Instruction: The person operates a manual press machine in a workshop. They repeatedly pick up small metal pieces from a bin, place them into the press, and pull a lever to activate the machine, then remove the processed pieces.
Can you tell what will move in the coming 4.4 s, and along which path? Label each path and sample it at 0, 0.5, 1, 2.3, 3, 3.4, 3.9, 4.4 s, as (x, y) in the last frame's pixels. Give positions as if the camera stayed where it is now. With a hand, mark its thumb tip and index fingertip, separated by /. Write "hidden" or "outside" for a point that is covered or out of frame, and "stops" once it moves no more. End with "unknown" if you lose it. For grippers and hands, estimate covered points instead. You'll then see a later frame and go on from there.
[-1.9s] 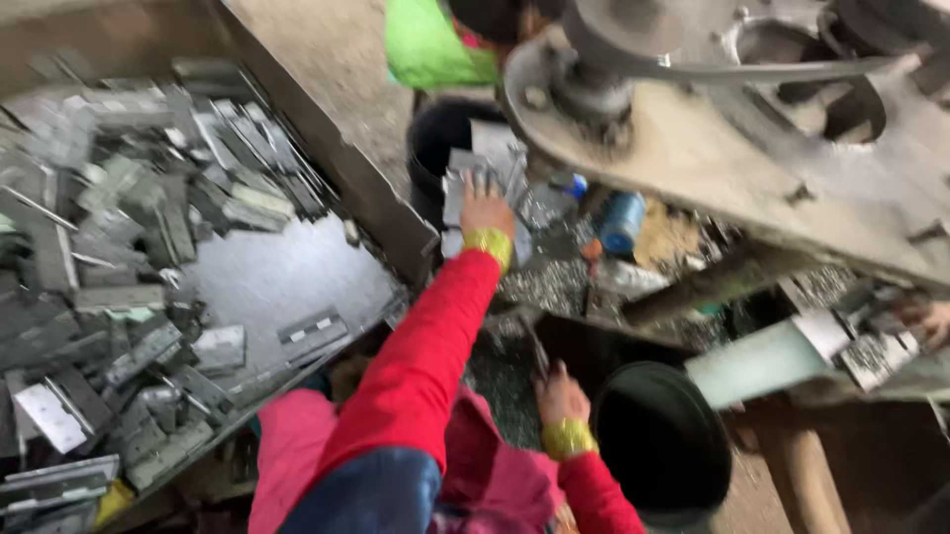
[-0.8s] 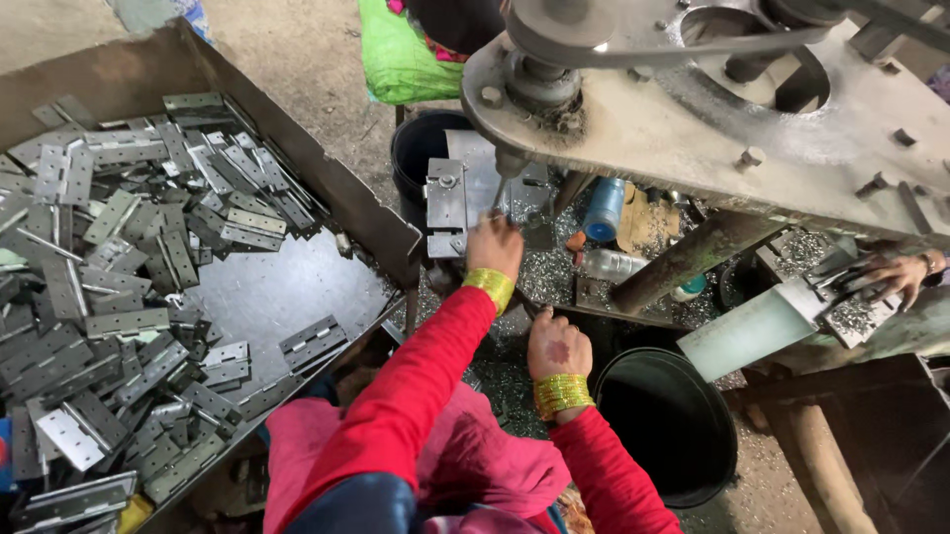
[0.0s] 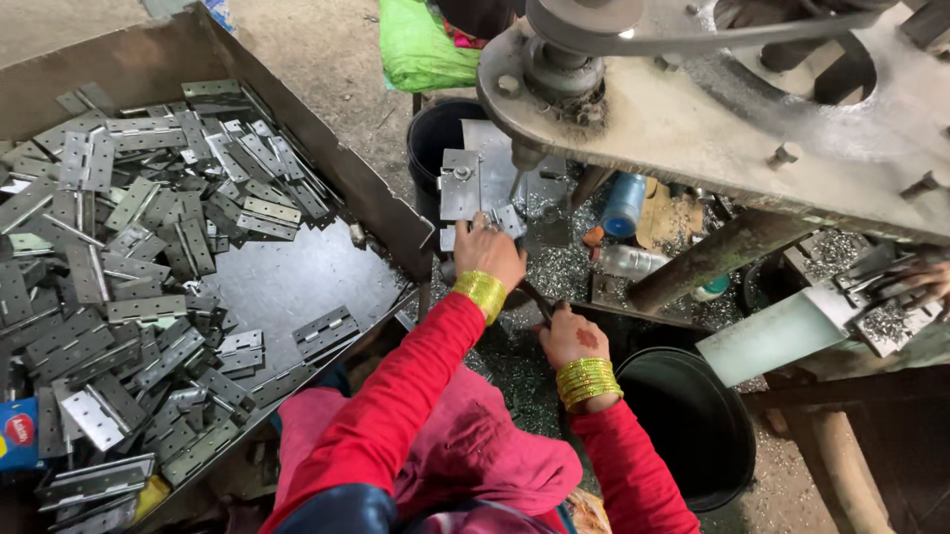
steel butt hinge: (502, 223) (501, 218) (498, 204) (497, 186) stops
left hand: (522, 255)/(500, 258) (513, 244)/(498, 245) (506, 230)/(493, 221) (440, 206)/(434, 190) (394, 193)/(374, 175) (393, 200)/(377, 182) (392, 204)/(379, 187) (396, 206)/(383, 187)
right hand: (540, 328)/(561, 319) (536, 338)/(557, 328) (537, 340)/(559, 336) (538, 341)/(532, 343) (589, 172)/(581, 170) (598, 144)/(591, 144) stops

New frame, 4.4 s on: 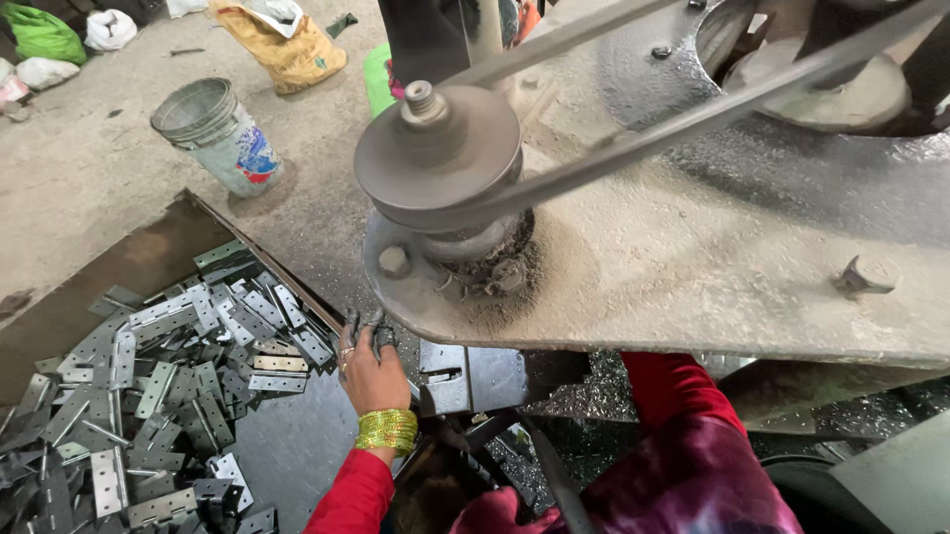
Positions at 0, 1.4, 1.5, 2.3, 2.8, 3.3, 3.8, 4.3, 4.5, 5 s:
dark metal press lever: (555, 475) (555, 475) (553, 464) (554, 429) (561, 425) (557, 446) (550, 471) (564, 464) (571, 440) (596, 444)
steel butt hinge: (326, 516) (326, 516) (326, 516) (329, 511) (328, 499) (326, 505) (351, 478) (507, 360) (503, 346) (506, 343)
left hand: (387, 347)/(372, 327) (430, 342)/(417, 319) (472, 344)/(473, 324) (347, 515)/(330, 471) (344, 487)/(323, 458) (332, 489)/(317, 477) (358, 458)/(355, 445) (547, 393)/(532, 382) (523, 365)/(517, 368) (528, 370)/(522, 372)
right hand: (619, 199)/(616, 197) (646, 423)/(619, 402) (591, 463)/(577, 442) (608, 441)/(604, 418) (594, 428)/(618, 408) (585, 456)/(612, 438) (574, 476)/(597, 458) (578, 484)/(595, 445) (583, 475)/(607, 446) (605, 484)/(632, 471)

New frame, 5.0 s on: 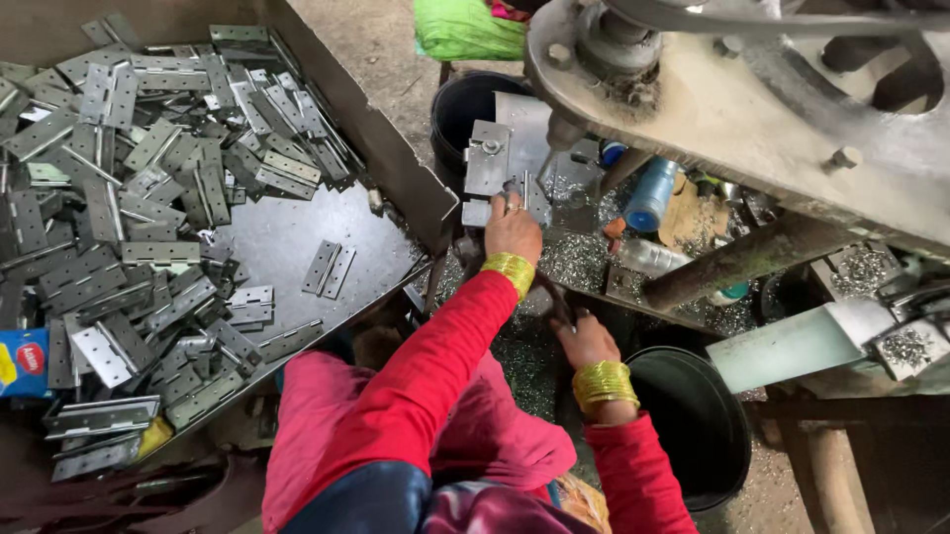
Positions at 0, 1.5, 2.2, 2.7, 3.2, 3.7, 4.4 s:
dark metal press lever: (558, 301) (556, 304) (554, 314) (552, 317) (549, 326) (551, 325) (559, 279)
steel butt hinge: (525, 199) (517, 170) (518, 165) (519, 166) (518, 169) (515, 153) (524, 156)
left hand: (531, 228)/(522, 231) (524, 198)/(516, 181) (528, 203)/(521, 185) (523, 200)/(519, 184) (524, 209)/(517, 193) (527, 175)/(521, 152) (528, 192)/(526, 173)
right hand: (551, 334)/(570, 331) (549, 338)/(563, 334) (547, 338)/(561, 333) (546, 342)/(565, 339) (548, 348)/(566, 336) (546, 349)/(565, 339) (574, 295)/(581, 297)

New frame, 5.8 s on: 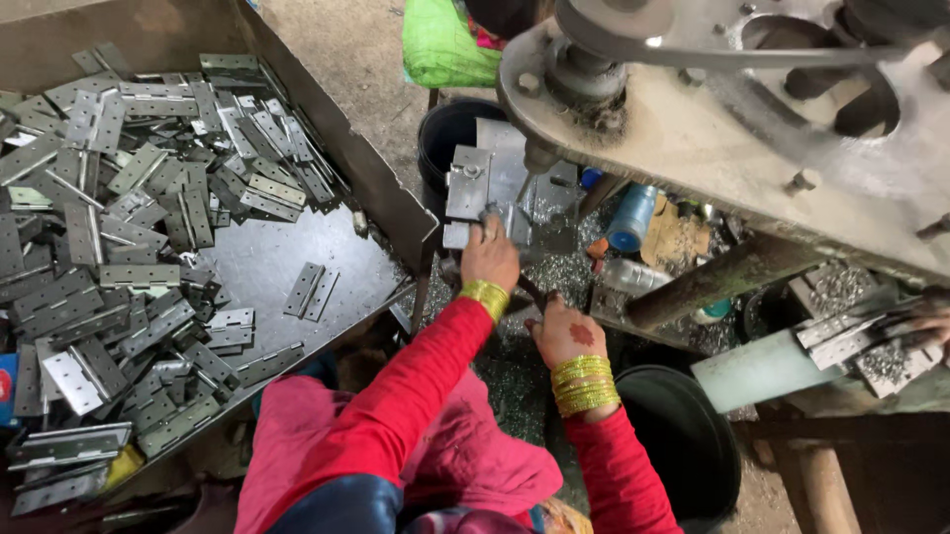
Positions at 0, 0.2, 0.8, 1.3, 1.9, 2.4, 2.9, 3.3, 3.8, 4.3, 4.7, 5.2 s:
dark metal press lever: (534, 294) (536, 300) (541, 316) (541, 307) (537, 298) (536, 302) (536, 303) (534, 306) (537, 310) (534, 338) (536, 320) (535, 331)
steel butt hinge: (508, 224) (504, 217) (508, 222) (507, 220) (506, 232) (508, 230) (490, 220) (431, 212) (506, 236) (501, 219) (508, 222) (503, 209)
left hand: (516, 246)/(502, 243) (516, 235)/(496, 229) (516, 255)/(503, 253) (514, 254)/(507, 256) (507, 263)/(500, 251) (481, 237)/(494, 217) (480, 249)/(486, 239) (429, 242)/(435, 233) (514, 267)/(504, 247) (508, 247)/(497, 244) (515, 257)/(496, 250) (510, 240)/(493, 236)
right hand: (531, 322)/(556, 309) (532, 327)/(559, 314) (538, 346)/(562, 339) (540, 337)/(557, 333) (531, 312)/(559, 317) (531, 316)/(554, 323) (529, 317)/(552, 321) (528, 318)/(549, 316) (529, 326)/(553, 323) (529, 365)/(547, 356) (539, 353)/(557, 345) (531, 358)/(552, 353)

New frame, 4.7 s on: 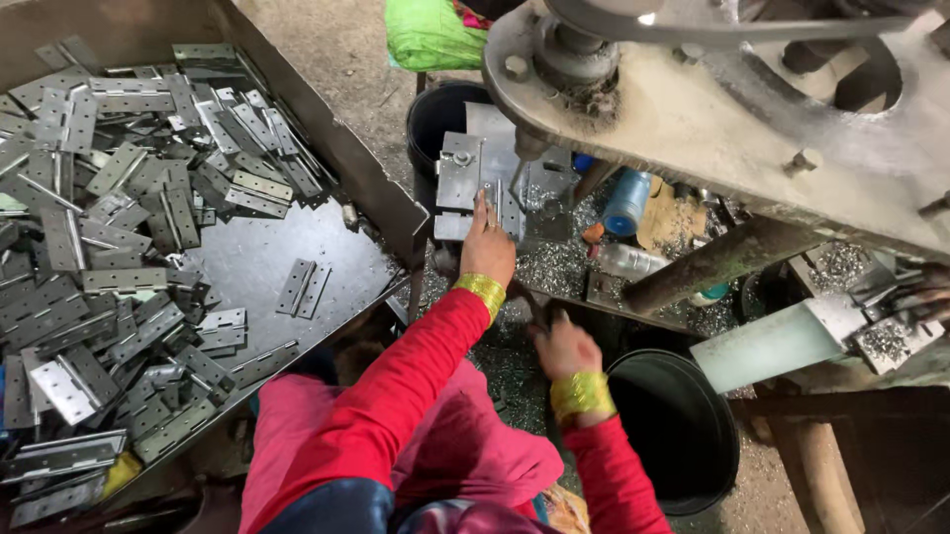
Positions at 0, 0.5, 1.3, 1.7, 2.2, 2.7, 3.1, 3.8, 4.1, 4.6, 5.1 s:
dark metal press lever: (533, 307) (532, 318) (538, 311) (533, 327) (534, 325) (565, 277) (571, 267) (546, 258) (538, 266) (542, 295) (536, 284)
steel butt hinge: (500, 209) (495, 195) (493, 174) (483, 162) (483, 160) (475, 176) hidden hidden hidden hidden hidden
steel butt hinge: (303, 288) (303, 288) (303, 288) (303, 288) (303, 288) (303, 288) (301, 280) (323, 299) (327, 279) (496, 214) (498, 218)
left hand: (509, 244)/(489, 238) (504, 228)/(486, 224) (498, 200)/(486, 185) (491, 189)/(486, 162) (497, 179)/(488, 152) (488, 216)/(485, 204) (338, 291)/(299, 270) (335, 290)/(338, 286) (333, 281)/(331, 275) (494, 230)/(487, 204) (505, 243)/(494, 231)
right hand: (537, 340)/(555, 331) (529, 345)/(550, 339) (537, 338)/(557, 331) (529, 357)/(546, 353) (531, 351)/(544, 351) (559, 287)/(578, 287) (561, 260)/(574, 258) (570, 264)/(573, 263) (553, 262)/(563, 271) (541, 296)/(550, 299) (539, 303)/(553, 298)

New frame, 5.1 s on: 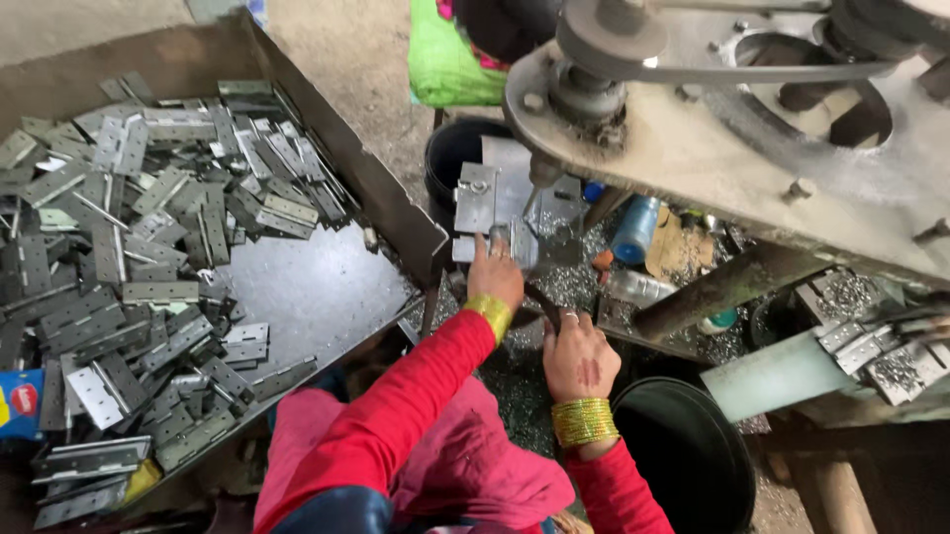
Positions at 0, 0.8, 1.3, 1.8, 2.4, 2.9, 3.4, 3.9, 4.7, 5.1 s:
dark metal press lever: (548, 307) (546, 351) (544, 358) (546, 357) (548, 308) (547, 305) (546, 311) (542, 308) (547, 349) (548, 348)
steel butt hinge: (512, 243) (511, 222) (504, 206) (504, 191) (494, 186) (504, 256) (512, 233) (511, 234) (504, 217) (490, 209)
left hand: (517, 268)/(507, 257) (527, 246)/(510, 233) (519, 227)/(511, 213) (516, 215)/(509, 192) (512, 209)/(510, 189) (503, 276)/(515, 254) (519, 255)/(517, 250) (522, 250)/(512, 253) (520, 241)/(514, 242) (511, 244)/(506, 222)
right hand: (551, 325)/(565, 321) (545, 369)/(565, 370) (544, 376)/(563, 376) (540, 381)/(558, 372) (563, 298)/(580, 292) (562, 294)/(576, 289) (563, 305)/(576, 301) (552, 320)/(570, 315) (546, 372)/(565, 377) (543, 375)/(562, 368)

